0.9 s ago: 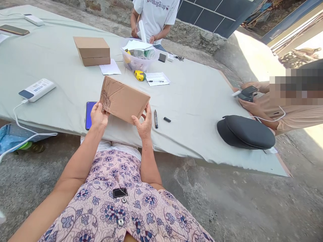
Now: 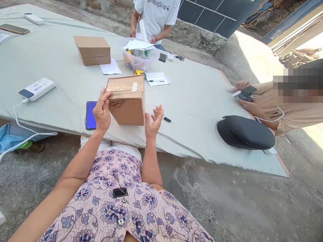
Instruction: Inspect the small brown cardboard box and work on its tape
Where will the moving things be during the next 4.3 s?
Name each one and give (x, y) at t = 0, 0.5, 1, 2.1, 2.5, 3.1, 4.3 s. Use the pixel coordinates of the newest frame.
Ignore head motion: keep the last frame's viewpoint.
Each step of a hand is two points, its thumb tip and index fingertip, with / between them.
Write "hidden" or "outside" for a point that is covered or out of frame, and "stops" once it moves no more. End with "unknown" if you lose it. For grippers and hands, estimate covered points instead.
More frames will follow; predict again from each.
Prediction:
small brown taped cardboard box: (127, 99) (147, 107) (147, 105) (140, 101) (140, 100) (146, 103) (146, 104)
left hand: (109, 99)/(111, 93) (135, 117)/(138, 110) (137, 112)/(139, 107) (131, 105)/(133, 101) (131, 106)/(132, 100) (130, 106)/(129, 96) (128, 106)/(128, 102)
right hand: (147, 113)/(160, 105) (159, 112)/(168, 103) (137, 116)/(148, 104) (148, 111)/(145, 108) (148, 112)/(146, 104) (133, 117)/(128, 104) (156, 112)/(164, 105)

